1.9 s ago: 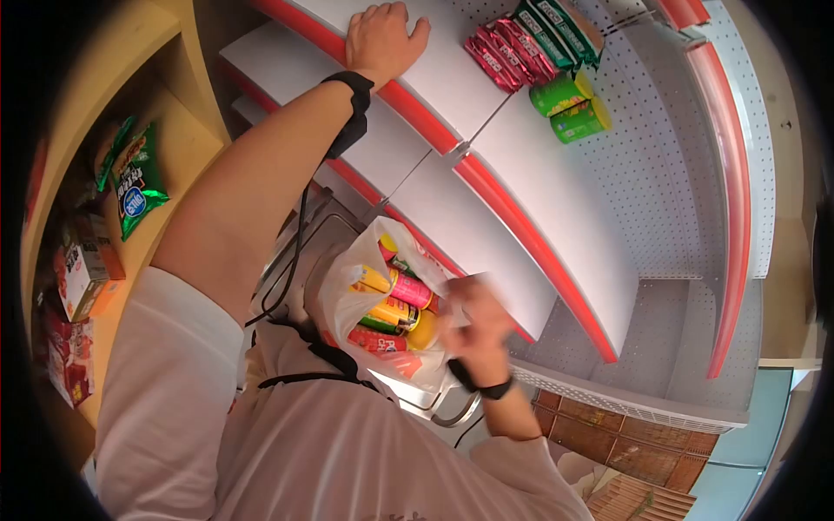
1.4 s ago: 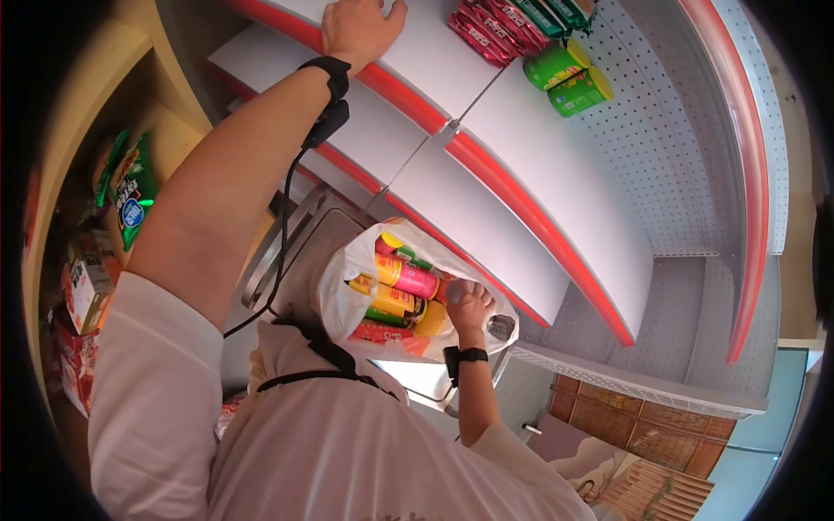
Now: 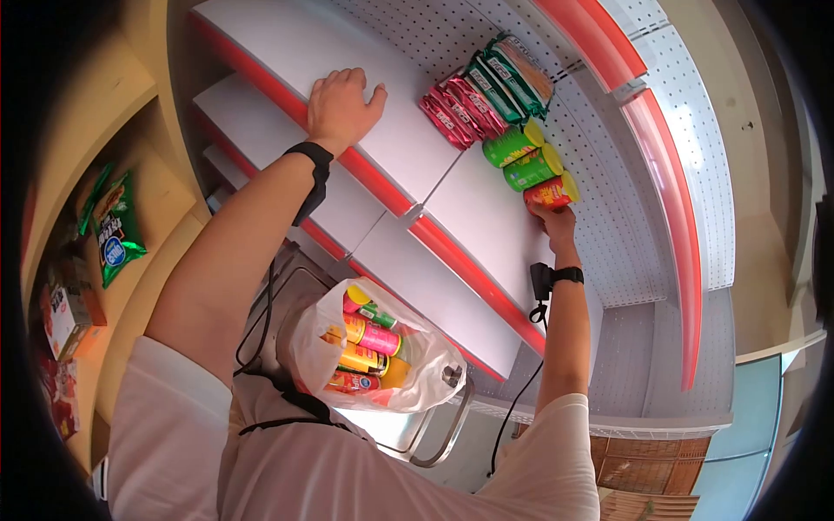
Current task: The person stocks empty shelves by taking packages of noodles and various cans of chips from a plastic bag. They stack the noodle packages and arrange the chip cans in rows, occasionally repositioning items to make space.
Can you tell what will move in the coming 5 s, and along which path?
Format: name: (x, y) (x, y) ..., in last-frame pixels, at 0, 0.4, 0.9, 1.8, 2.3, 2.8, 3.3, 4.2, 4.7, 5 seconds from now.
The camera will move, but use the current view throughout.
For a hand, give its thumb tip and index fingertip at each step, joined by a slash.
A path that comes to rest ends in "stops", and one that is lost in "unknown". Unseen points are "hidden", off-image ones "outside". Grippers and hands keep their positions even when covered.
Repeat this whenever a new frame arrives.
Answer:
short pink chip can with yellow lid: (354, 301) (354, 301) (357, 298) (568, 237) (566, 217) stops
short pink chip can with yellow lid: (380, 339) (380, 339) (380, 339) (380, 339) (380, 339) (369, 335) (404, 348) (579, 240) stops
right hand: (534, 202)/(544, 199) (556, 248)/(566, 239) (350, 304)/(364, 288) (569, 232)/(580, 238) (570, 242)/(593, 236) (370, 343)/(374, 327) (408, 362)/(414, 330) (570, 249)/(597, 241) (571, 254)/(592, 241) (555, 244)/(563, 233)

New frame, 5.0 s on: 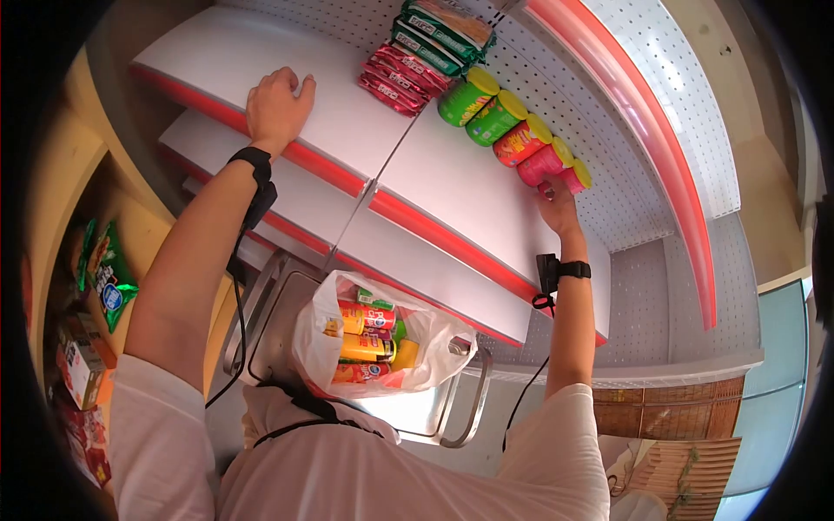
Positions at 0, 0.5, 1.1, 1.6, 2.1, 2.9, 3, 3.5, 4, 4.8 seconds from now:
short yellow chip can: hidden (353, 332) (393, 331) (580, 238) (581, 204) stops
short dark green chip can: (374, 300) (374, 300) (374, 300) (374, 300) (374, 300) (374, 300) (374, 300) (374, 300) (379, 312) (608, 302)
right hand: (537, 193)/(544, 180) (362, 335)/(361, 317) (406, 339)/(419, 308) (588, 228)/(612, 228) (571, 216)/(577, 214) (584, 234)/(592, 226) (508, 287)/(513, 282) (387, 316)/(386, 309) (382, 330)/(390, 308) (624, 307)/(632, 291)

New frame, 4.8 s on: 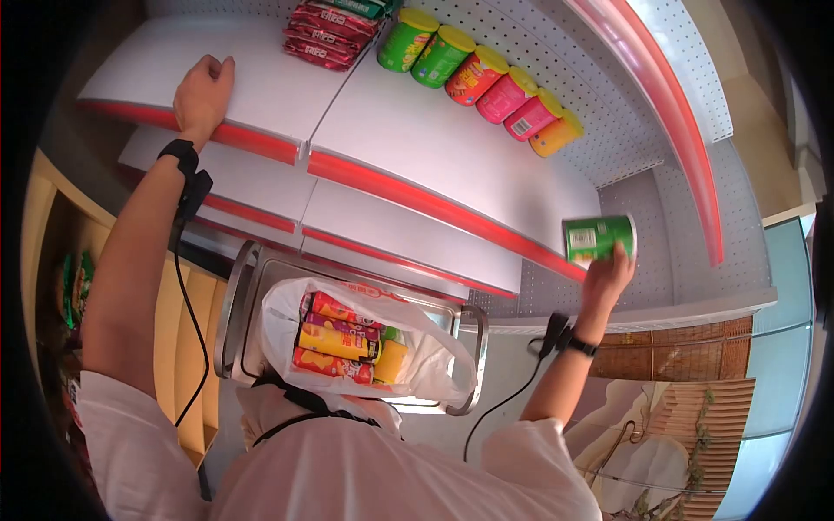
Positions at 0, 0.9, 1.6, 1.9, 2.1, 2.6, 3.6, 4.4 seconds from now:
short dark green chip can: (598, 238) (573, 154) stops
short yellow chip can: (390, 362) (390, 362) (393, 376) (395, 381) (395, 384) (585, 321) (587, 166) (591, 169)
white plastic bag with orange print: (361, 341) (361, 341) (361, 341) (361, 341) (361, 341) (378, 373) (357, 346) (361, 346)
left hand: (230, 58)/(217, 72) (228, 58)/(216, 74) (239, 56)/(225, 62) (210, 77)/(211, 70) (266, 319)/(274, 314) (345, 360)/(343, 354) (306, 376)/(295, 354) (303, 340)/(305, 310)
right hand: (618, 243)/(625, 224) (573, 174)/(575, 174) (389, 371)/(399, 343) (398, 392)/(397, 373) (407, 396)/(410, 371) (573, 346)/(573, 307) (577, 180)/(588, 179) (413, 360)/(415, 358)

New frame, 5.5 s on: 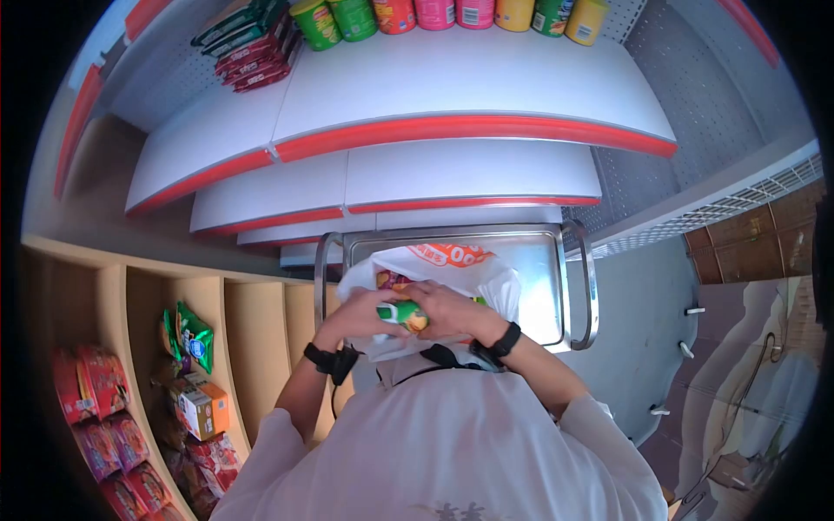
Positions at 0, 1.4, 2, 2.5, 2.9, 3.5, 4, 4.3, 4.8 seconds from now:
short dark green chip can: (401, 314) (619, 34) stops
short orange-red chip can with yellow lid: hidden (383, 308) (277, 74) (326, 37) (345, 31) (305, 41) stops
left hand: (401, 332)/(396, 302) (390, 328)/(382, 292) (282, 84)/(260, 63) (339, 42)/(320, 36) (355, 41)/(337, 31) (322, 45)/(288, 53) (321, 51)/(296, 55) (320, 54)/(313, 52) (310, 60)/(301, 56)
right hand: (416, 320)/(409, 287) (606, 46)/(623, 39) (609, 105)/(614, 94) (617, 113)/(619, 102) stops

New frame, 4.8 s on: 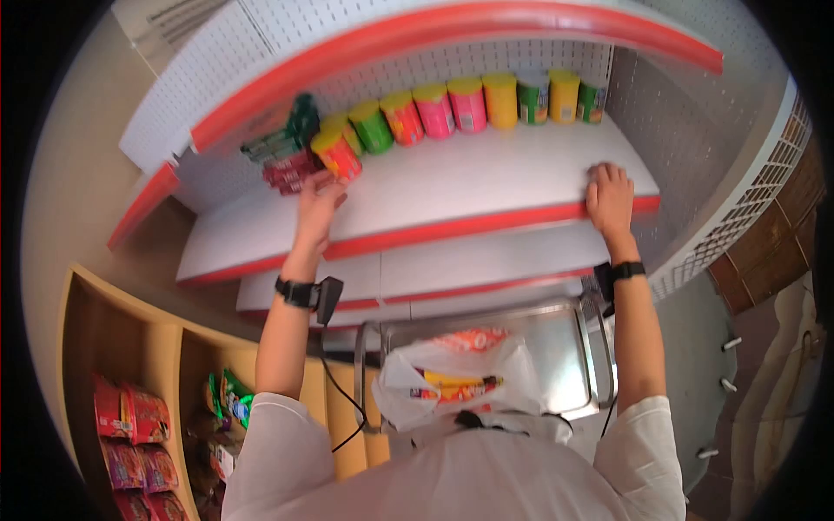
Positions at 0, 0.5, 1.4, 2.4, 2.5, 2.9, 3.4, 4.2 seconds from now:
tall yellow chip tube: hidden (458, 373) (458, 373) (447, 376) (432, 370) (311, 304) (278, 200) (270, 193)
tall red chip tube: (457, 392) (457, 392) (457, 392) (469, 398) (465, 396) (483, 388) (516, 372) (607, 341)
left hand: (341, 180)/(334, 174) (446, 386)/(445, 378) (454, 350)/(455, 335) (442, 396)/(445, 364) (431, 396)/(428, 363) (318, 321)/(309, 279) (296, 207)/(274, 195) (298, 211)/(281, 199)
right hand: (595, 183)/(594, 171) (592, 181)/(590, 170) (550, 282)/(550, 273) (485, 407)/(493, 384) (484, 412)/(487, 384) (481, 402)/(478, 390) (523, 380)/(537, 343) (632, 337)/(611, 313)

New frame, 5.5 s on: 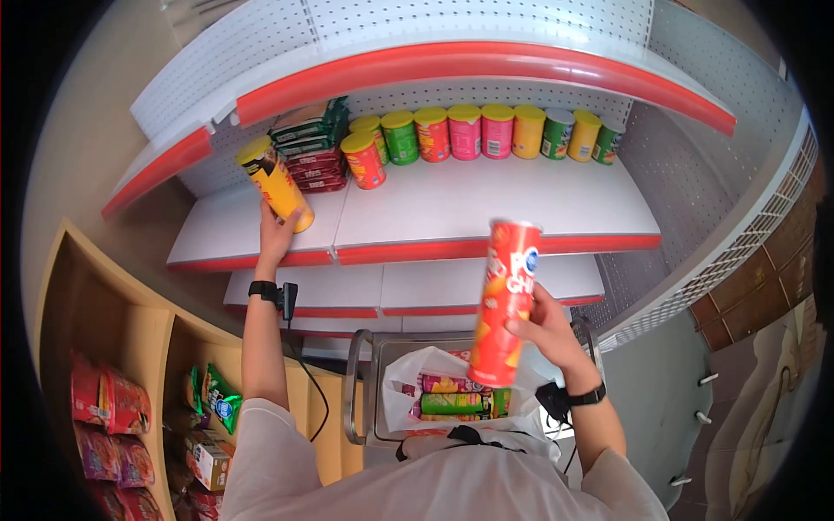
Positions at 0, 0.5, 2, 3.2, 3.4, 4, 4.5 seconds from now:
tall red chip tube: (504, 303) (306, 171) stops
tall green chip tube: (455, 404) (455, 404) (455, 404) (457, 405) (457, 406) (418, 390) (249, 202)
left hand: (297, 209)/(275, 193) (300, 208)/(272, 195) (423, 380)/(423, 369) (432, 420)/(432, 394) (442, 423)/(435, 396) (435, 409)/(424, 378) (279, 212)/(252, 196)
right hand: (507, 326)/(510, 282) (300, 201)/(324, 154) (517, 411)/(508, 405) (485, 399)/(486, 388) (486, 403)/(485, 390) (483, 381)/(477, 374) (481, 407)/(483, 383)

